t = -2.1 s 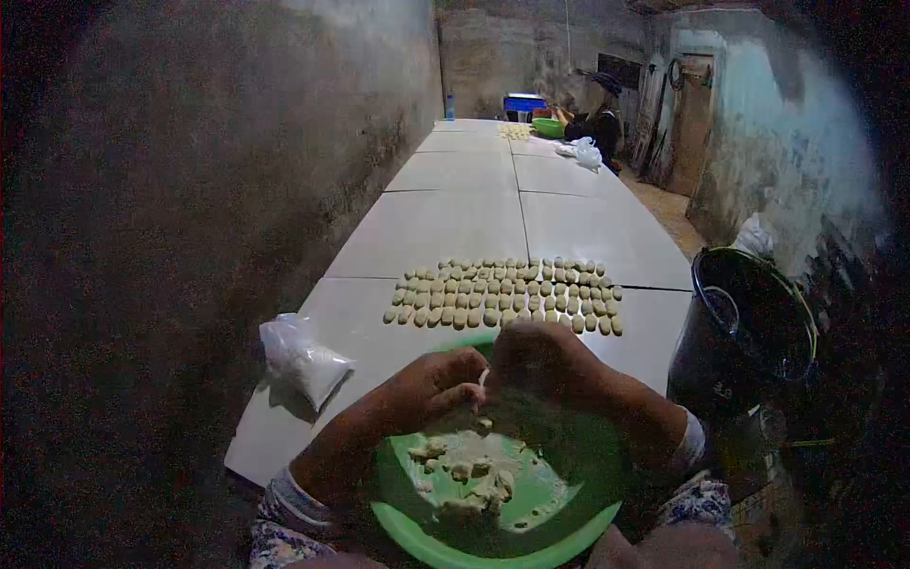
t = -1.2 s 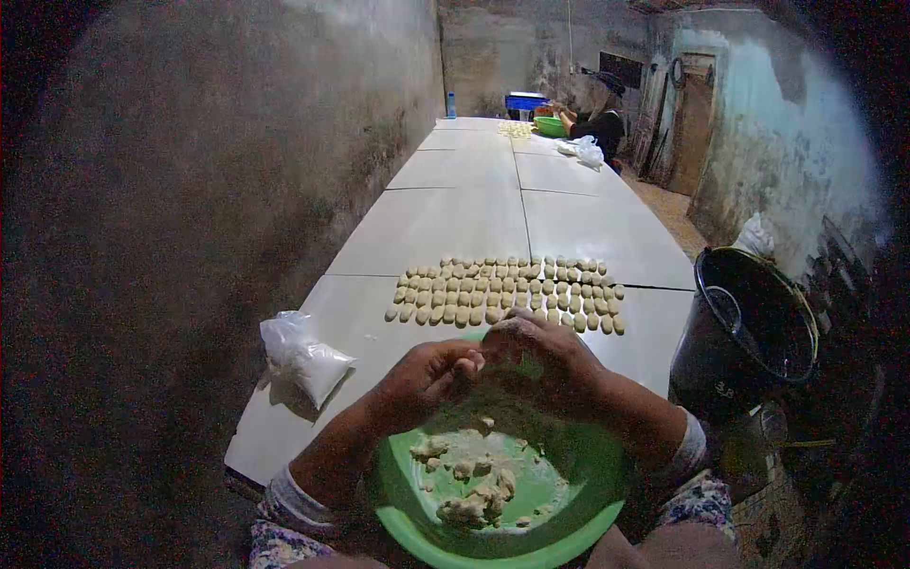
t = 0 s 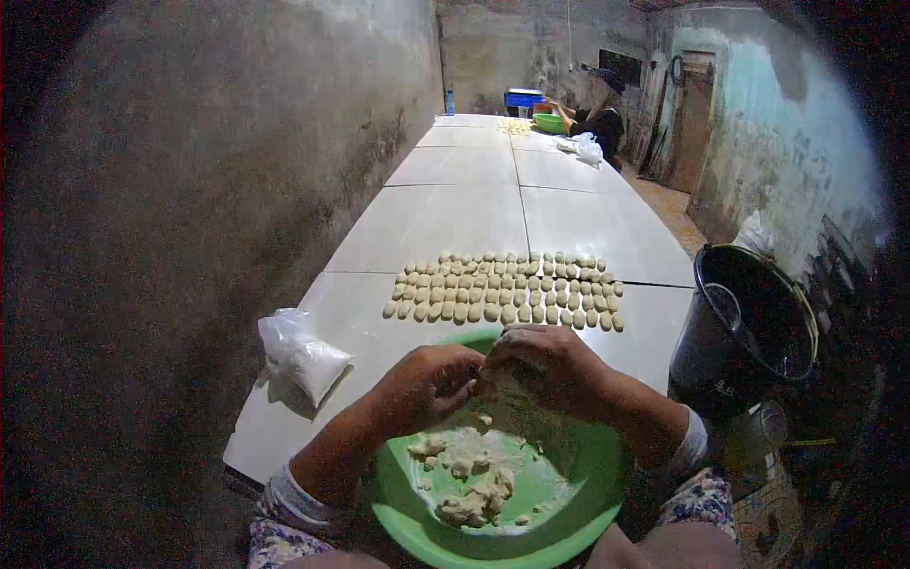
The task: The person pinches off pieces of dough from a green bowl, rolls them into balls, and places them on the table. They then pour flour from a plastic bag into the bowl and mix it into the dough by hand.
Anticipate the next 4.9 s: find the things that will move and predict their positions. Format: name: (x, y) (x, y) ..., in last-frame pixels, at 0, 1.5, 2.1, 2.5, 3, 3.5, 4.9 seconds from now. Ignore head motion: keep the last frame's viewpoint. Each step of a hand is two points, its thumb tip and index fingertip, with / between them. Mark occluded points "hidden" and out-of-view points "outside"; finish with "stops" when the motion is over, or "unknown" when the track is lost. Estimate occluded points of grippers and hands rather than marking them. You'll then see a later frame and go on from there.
left hand: (479, 381)/(487, 367) (480, 368)/(484, 385) (470, 369)/(490, 390) (475, 373)/(490, 390) (479, 381)/(494, 389) (475, 384)/(486, 398) (488, 393)/(488, 408)
right hand: (505, 372)/(494, 363) (501, 364)/(503, 355) (503, 384)/(480, 364) (507, 387)/(489, 367) (501, 386)/(491, 371) (496, 393)/(486, 377) (495, 360)/(489, 393)

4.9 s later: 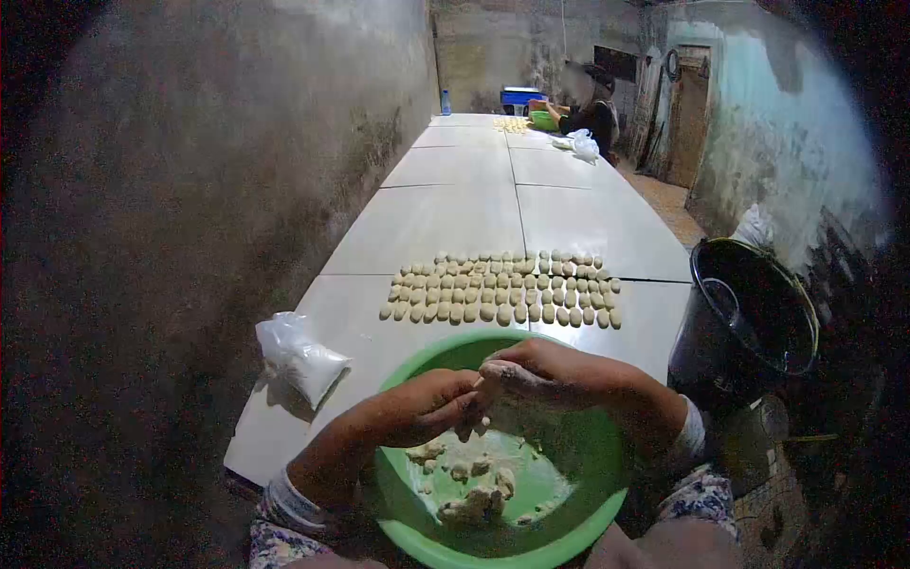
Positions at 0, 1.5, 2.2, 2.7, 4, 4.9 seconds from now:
small oval dough piece: (481, 381) (496, 346) (617, 285) stops
left hand: (481, 395)/(482, 410) (472, 378)/(491, 376) (489, 389)/(495, 386) (487, 391)/(494, 391) (458, 452)/(465, 444) (473, 416)/(471, 409)
right hand: (487, 362)/(483, 394) (511, 355)/(505, 341) (619, 283)/(626, 280) (619, 289)/(625, 290) (523, 414)/(519, 400) (487, 477)/(465, 465)

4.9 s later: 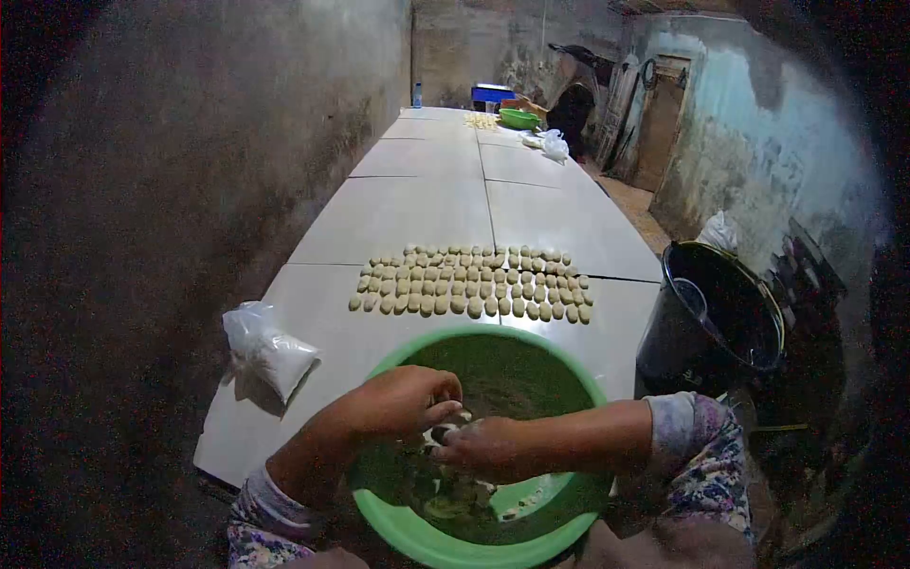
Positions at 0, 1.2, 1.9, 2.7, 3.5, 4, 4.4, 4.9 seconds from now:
small oval dough piece: (442, 434) (455, 385) (463, 392) (459, 373) (470, 376) (467, 381) hidden hidden
left hand: (454, 406)/(451, 399) (458, 388)/(467, 388) (472, 407)/(481, 397) (465, 375)/(478, 373) (465, 380)/(473, 393) (465, 382)/(461, 391) (465, 408)/(460, 412) (471, 396)/(463, 413)
right hand: (468, 467)/(446, 456) (481, 397)/(470, 380) (482, 402)/(470, 381) (484, 379)/(472, 354) (487, 379)/(481, 365) (484, 394)/(481, 376) (484, 414)/(483, 398) (489, 399)/(482, 386)

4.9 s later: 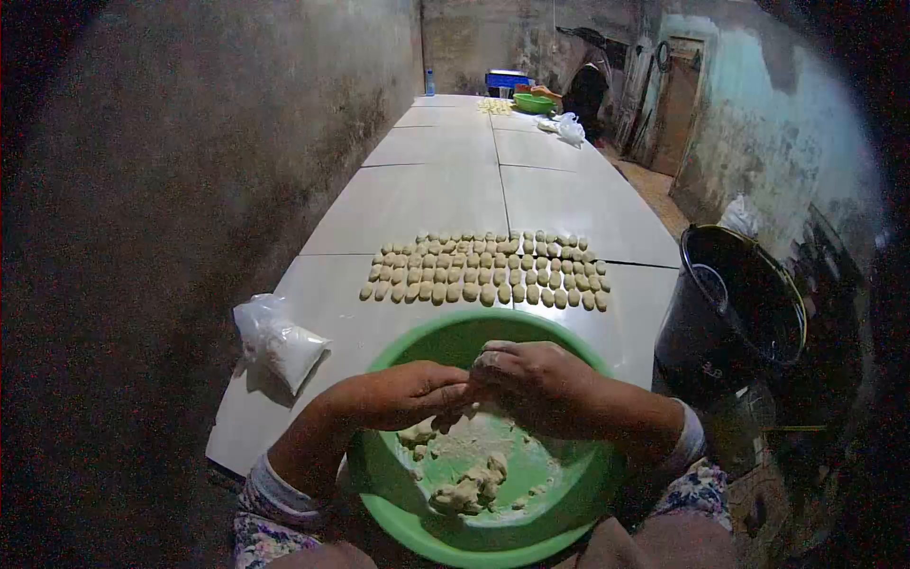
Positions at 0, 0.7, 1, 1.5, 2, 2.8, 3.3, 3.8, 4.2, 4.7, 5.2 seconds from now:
left hand: (474, 390)/(468, 407) (461, 386)/(469, 382) (459, 372)/(464, 374) (464, 385)/(468, 381) (461, 364)/(475, 356) (467, 380)/(479, 375) (464, 358)/(455, 375) (471, 367)/(476, 368) (474, 370)/(482, 372) (471, 371)/(481, 382) (469, 372)/(471, 382)
right hand: (494, 393)/(487, 378) (488, 363)/(474, 343) (496, 358)/(489, 348) (486, 379)/(495, 362) (488, 378)/(482, 353) (481, 371)/(478, 355) (492, 388)/(472, 333) (480, 380)/(477, 340) (483, 338)/(482, 353) (478, 358)/(475, 354) (478, 336)/(479, 355)

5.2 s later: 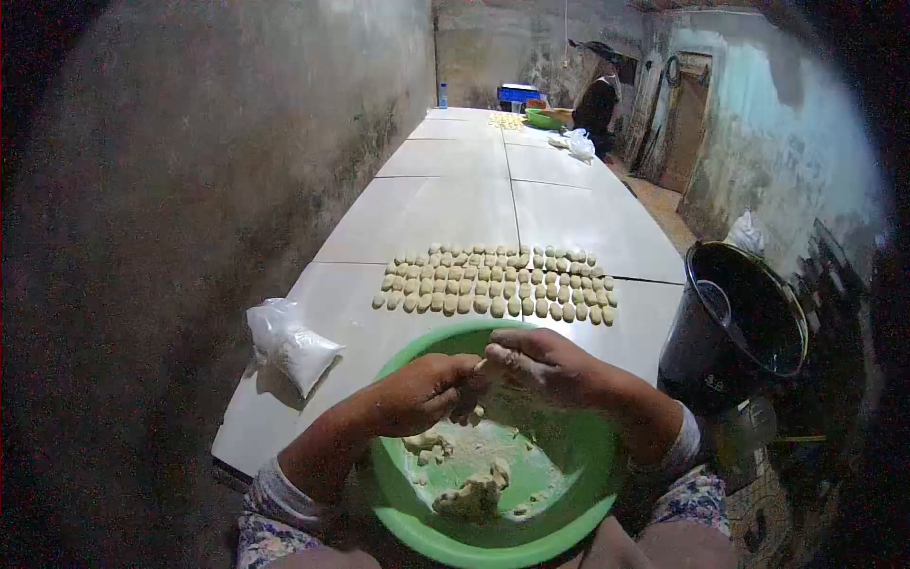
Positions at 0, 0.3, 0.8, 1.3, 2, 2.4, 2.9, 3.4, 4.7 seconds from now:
small oval dough piece: (481, 366) (490, 360) (489, 359) (609, 276) (622, 305) (616, 306) (619, 315) stops
left hand: (480, 380)/(481, 390) (482, 381)/(484, 382) (473, 382)/(486, 361) (475, 361)/(477, 342) (479, 371)/(480, 356) (476, 382)/(483, 375) (460, 333)/(465, 327) (464, 343)/(470, 344) (469, 376)/(475, 371)
right hand: (490, 346)/(489, 365) (492, 375)/(492, 351) (502, 376)/(494, 353) (606, 280)/(608, 272) (629, 300)/(631, 301) (617, 299)/(624, 292) (481, 410)/(456, 400) (493, 385)/(489, 378) (509, 357)/(510, 367)

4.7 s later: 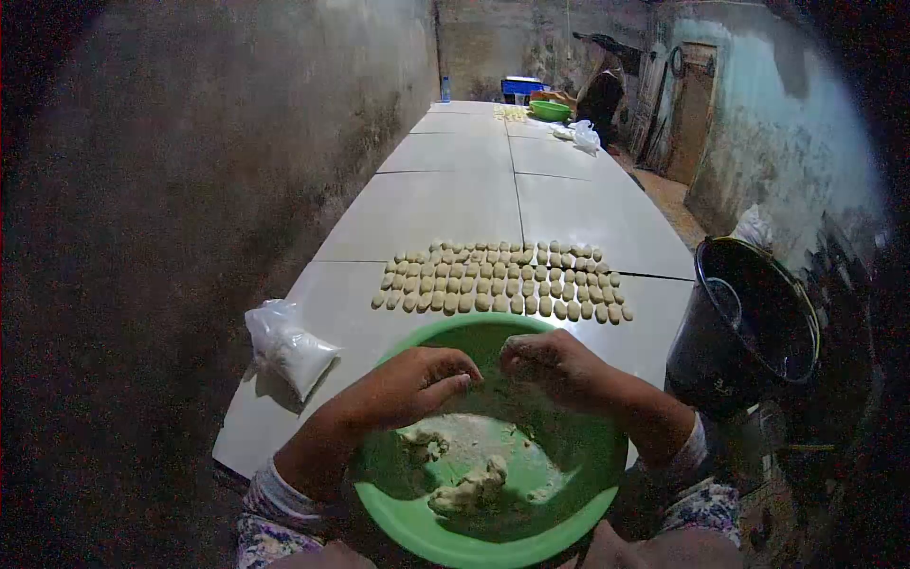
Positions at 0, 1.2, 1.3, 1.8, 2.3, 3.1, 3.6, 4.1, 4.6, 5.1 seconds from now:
large ragged dough lump: (471, 488) (471, 488) (471, 488) (471, 488) (471, 488) (442, 515) (456, 461) (477, 403) (499, 404) (485, 391)
left hand: (465, 381)/(472, 375) (463, 378)/(470, 366) (468, 381)/(474, 369) (472, 400)/(482, 396) (473, 393)/(476, 388) (458, 370)/(458, 367) (462, 384)/(460, 380) (470, 398)/(469, 394) (493, 423)/(487, 406) (483, 410)/(487, 412)
right hand: (506, 362)/(508, 372) (506, 331)/(482, 336) (504, 351)/(488, 345) (494, 394)/(482, 377) (496, 392)/(486, 377) (477, 515)/(428, 505) (475, 477)/(456, 462) (492, 438)/(482, 408) (505, 417)/(501, 396) (511, 384)/(497, 349)

